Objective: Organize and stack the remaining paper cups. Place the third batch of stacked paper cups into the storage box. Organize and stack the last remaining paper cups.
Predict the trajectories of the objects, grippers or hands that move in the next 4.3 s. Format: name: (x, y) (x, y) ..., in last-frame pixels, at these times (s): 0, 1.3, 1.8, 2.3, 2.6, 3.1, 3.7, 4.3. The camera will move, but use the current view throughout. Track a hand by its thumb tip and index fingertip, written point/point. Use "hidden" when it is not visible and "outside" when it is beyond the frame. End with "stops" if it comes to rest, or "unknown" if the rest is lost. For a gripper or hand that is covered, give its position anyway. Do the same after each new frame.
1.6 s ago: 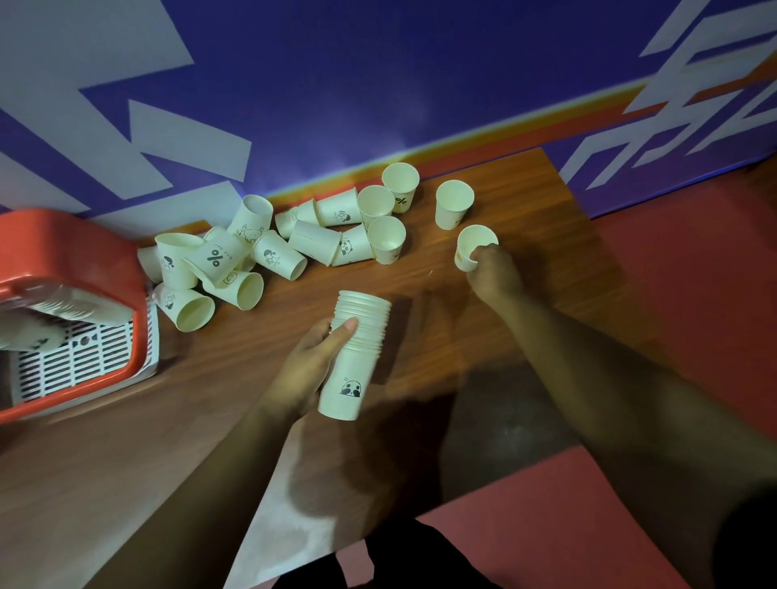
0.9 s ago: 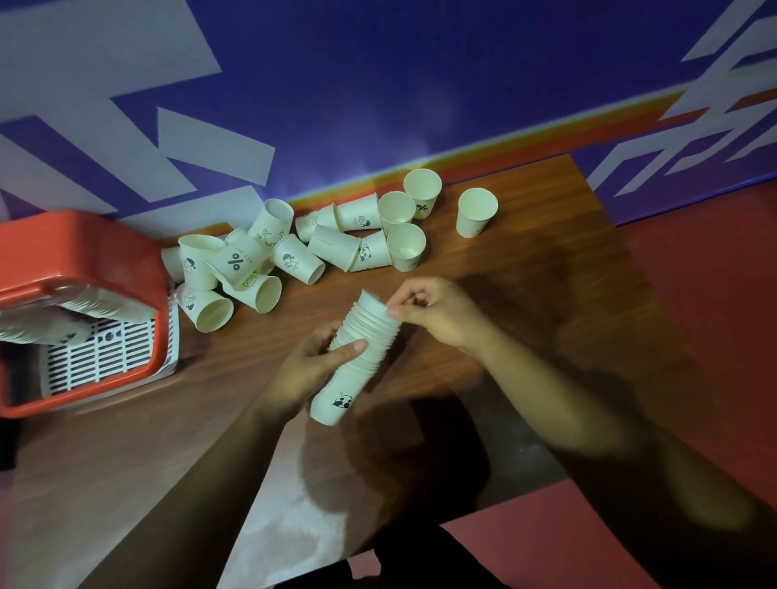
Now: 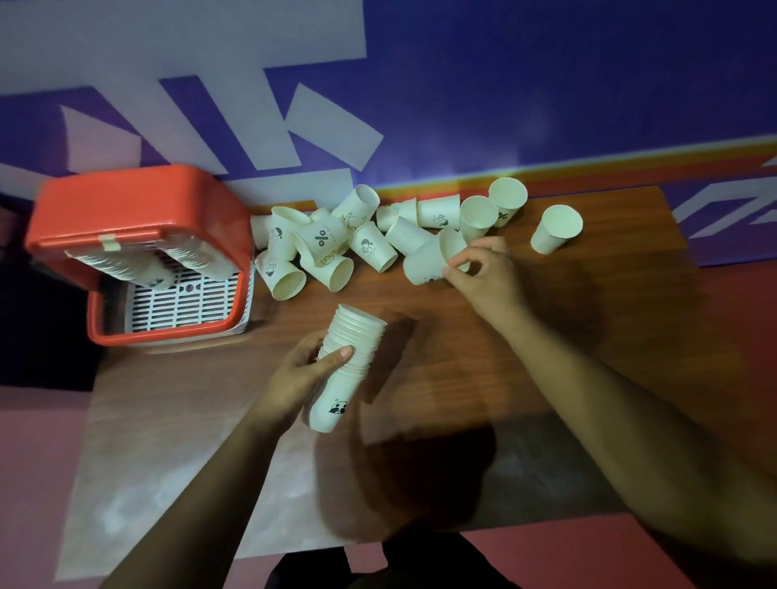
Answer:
stack of white paper cups: (345, 368) (39, 304) (93, 297) (113, 289) stops
white paper cup with dark print: (280, 277) (280, 277) (280, 277) (280, 277) (280, 277) (280, 277) (285, 284) (318, 334)
left hand: (351, 350)/(351, 334) (62, 329)/(37, 284) (105, 323)/(96, 284) (114, 312)/(107, 278) (105, 335)/(101, 324) (259, 289)/(266, 292) (276, 274)/(284, 281) (301, 346)/(294, 309)
right hand: (447, 269)/(450, 266) (21, 297)/(50, 279) (84, 308)/(105, 281) (118, 310)/(137, 279) (174, 305)/(182, 293) (299, 272)/(305, 265) (305, 270)/(298, 279) (312, 290)/(310, 293)

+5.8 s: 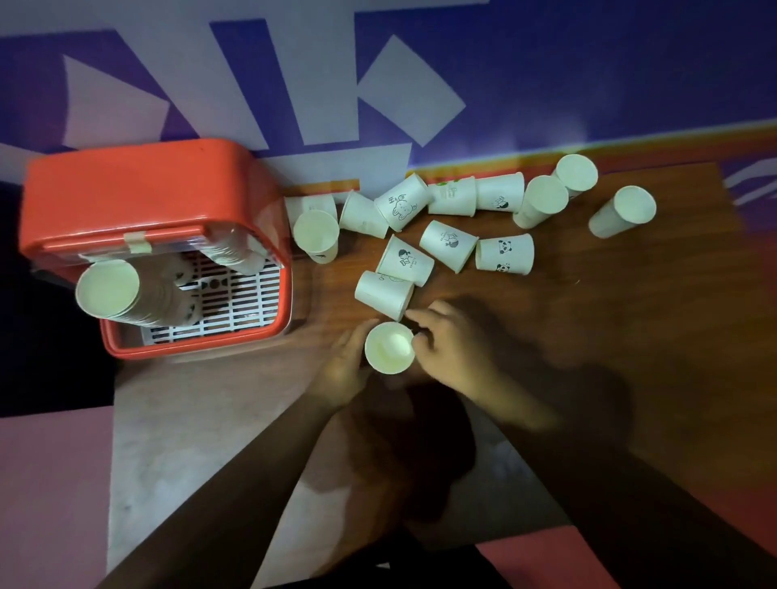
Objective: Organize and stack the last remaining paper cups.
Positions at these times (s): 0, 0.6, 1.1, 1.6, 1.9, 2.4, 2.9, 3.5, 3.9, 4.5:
white paper cup with dark print: (390, 349) (402, 376) stops
paper cup with percent sign: (384, 294) (383, 301) (339, 328) (306, 321) (318, 326) (395, 366) hidden hidden hidden hidden
white paper cup with dark print: (406, 261) (394, 263) (382, 263) (409, 315) (395, 343) hidden hidden hidden hidden hidden
white paper cup with dark print: (317, 234) (317, 234) (317, 234) (317, 234) (317, 234) (317, 234) (317, 234) (324, 234) (356, 262) (397, 369)
white paper cup with dark print: (448, 245) (448, 245) (448, 245) (448, 245) (448, 245) (448, 245) (448, 245) (433, 248) (434, 271) (456, 299)
left hand: (375, 368)/(381, 325) (369, 320)/(374, 277) (344, 352)/(337, 293) (325, 325)/(284, 300) (339, 336)/(311, 281) (400, 392)/(389, 319) (393, 371)/(376, 326) (347, 253)/(318, 207) (362, 267)/(344, 230) (407, 394)/(407, 333)
right hand: (422, 333)/(411, 313) (406, 268)/(416, 263) (378, 277)/(383, 232) (401, 340)/(419, 279) (393, 380)/(402, 321) (425, 353)/(423, 332) (433, 359)/(430, 339) (440, 270)/(458, 244) (442, 289)/(458, 261) (466, 308)/(484, 284)

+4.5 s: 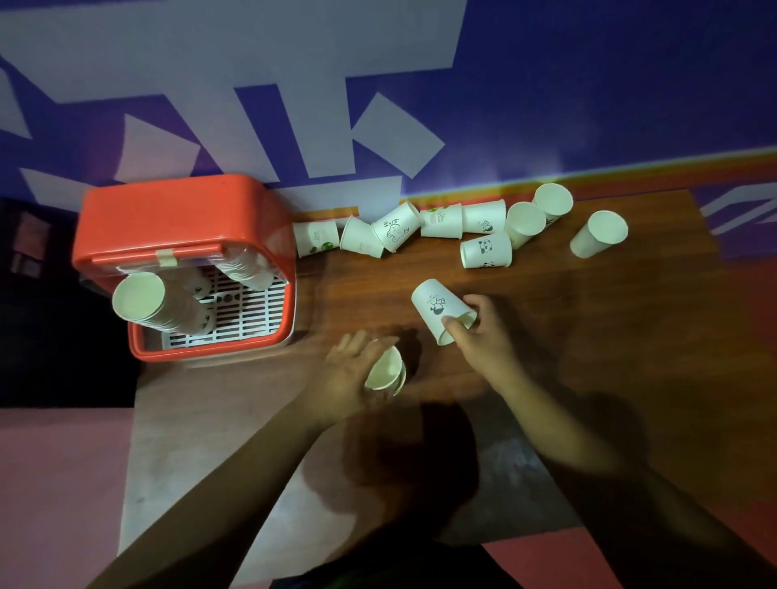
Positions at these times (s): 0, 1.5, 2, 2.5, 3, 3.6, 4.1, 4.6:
white paper cup with dark print: (442, 311) (400, 389) hidden hidden hidden hidden hidden hidden
paper cup with green logo: (361, 238) (361, 238) (370, 240) (364, 274) (352, 302) (345, 346) (401, 385) hidden
paper cup with panda face: (486, 251) (486, 251) (486, 251) (482, 251) (450, 308) (397, 397) hidden hidden
left hand: (393, 392)/(395, 339) (381, 370)/(380, 348) (378, 253)/(366, 224) (360, 280)/(357, 251) (360, 305)/(346, 294) (337, 352)/(323, 327) (406, 419)/(405, 370) (380, 390)/(372, 354)
right hand: (447, 317)/(465, 296) (419, 366)/(433, 329) unknown

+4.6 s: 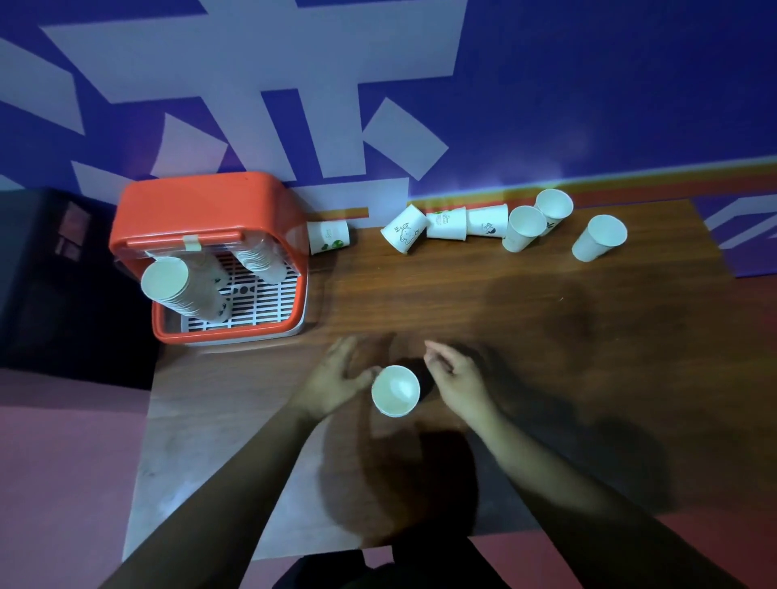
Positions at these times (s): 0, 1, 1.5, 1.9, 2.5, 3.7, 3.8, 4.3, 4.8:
paper cup with green logo: (328, 236) (341, 244) (354, 249) (356, 293) (317, 353) (397, 403) (399, 406) hidden hidden
paper cup with line drawing: (404, 228) (401, 227) (413, 253) (442, 305) (418, 372) hidden hidden hidden hidden
left hand: (381, 373)/(375, 340) (334, 250)/(331, 228) (359, 264)/(340, 241) (367, 299)/(336, 285) (316, 353)/(304, 345) (404, 440)/(405, 379) (404, 444)/(405, 377) (408, 310)/(392, 286) (430, 244)/(447, 214)
right hand: (430, 361)/(426, 348) (396, 238)/(402, 238) (415, 256)/(415, 259) (447, 314)/(447, 308) (422, 385)/(440, 335) (425, 392)/(423, 380) (420, 399)/(415, 387) (514, 316)/(513, 311) (544, 238)/(545, 219)

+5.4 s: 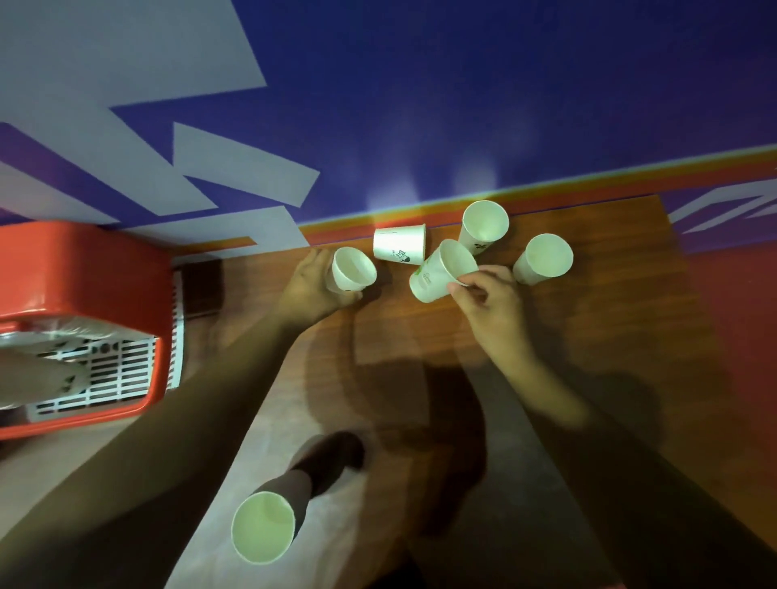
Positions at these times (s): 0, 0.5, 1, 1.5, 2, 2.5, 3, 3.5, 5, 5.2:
white paper cup with dark print: (271, 519) (271, 519) (271, 519) (271, 519) (274, 530) (329, 447) (448, 358) (429, 346) (368, 325) (343, 333)
paper cup with green logo: (350, 271) (254, 350) (169, 435) (229, 515) (279, 518) hidden hidden hidden hidden hidden
white paper cup with faint print: (442, 271) (320, 390) (266, 521) hidden hidden hidden hidden hidden hidden hidden
white paper cup: (543, 259) (543, 259) (543, 259) (543, 259) (543, 259) (543, 259) (543, 259) (515, 243) hidden hidden
paper cup with percent sign: (483, 226) (483, 226) (483, 226) (483, 226) (483, 226) (483, 226) (483, 226) (483, 226) (387, 288) hidden
left hand: (364, 297)/(348, 254) (260, 376)/(239, 327) (165, 480)/(143, 417) (222, 569)/(186, 511) outside/(258, 499) (327, 464)/(323, 406) (474, 349)/(445, 320) (452, 337)/(432, 313) (381, 341)/(362, 302) (351, 340)/(332, 311)
right hand: (455, 285)/(459, 284) (319, 413)/(327, 369) (260, 575)/(255, 494) (290, 529)/(292, 495) (286, 534)/(278, 504) (391, 403)/(367, 408) (551, 285)/(572, 269) (545, 262)/(542, 264) (406, 285)/(402, 277) (415, 242)/(427, 249)

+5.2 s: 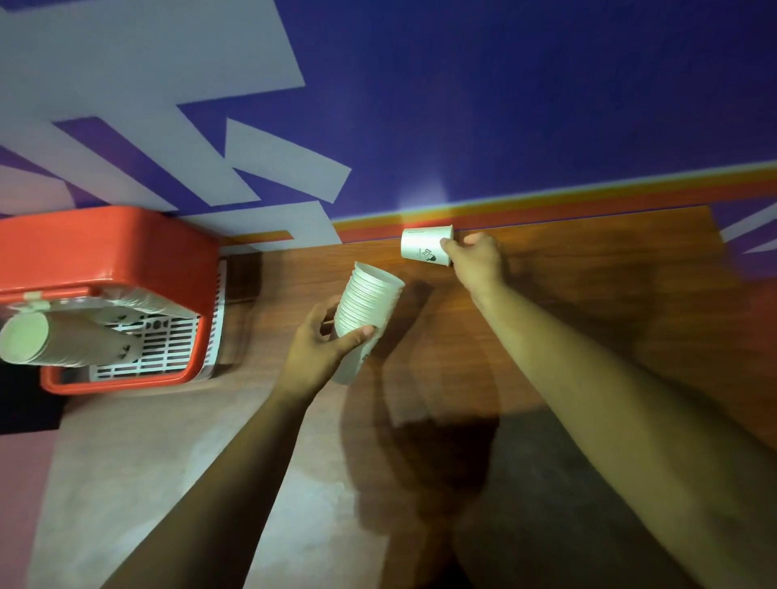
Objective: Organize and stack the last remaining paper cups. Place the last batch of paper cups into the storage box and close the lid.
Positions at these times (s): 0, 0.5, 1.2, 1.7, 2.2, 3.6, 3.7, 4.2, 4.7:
white paper cup with dark print: (364, 323) (316, 349) (135, 396) (86, 351) (128, 342) (141, 320) (140, 320) (136, 321) (55, 342)
white paper cup with dark print: (427, 244) (372, 278) (178, 341) hidden hidden hidden hidden hidden hidden
left hand: (371, 328)/(355, 301) (327, 359)/(307, 333) (130, 429)/(131, 379) (95, 384)/(88, 342) (81, 392)/(65, 389) (83, 356)/(56, 317) (84, 356)/(57, 316) (81, 362)/(53, 323) (61, 394)/(40, 353)
right hand: (440, 241)/(452, 249) (396, 273)/(394, 273) (148, 395)/(170, 378) (89, 388)/(100, 336) (114, 377)/(142, 326) (124, 351)/(158, 305) (123, 353)/(157, 307) (114, 359)/(155, 308) (35, 335)/(53, 280)

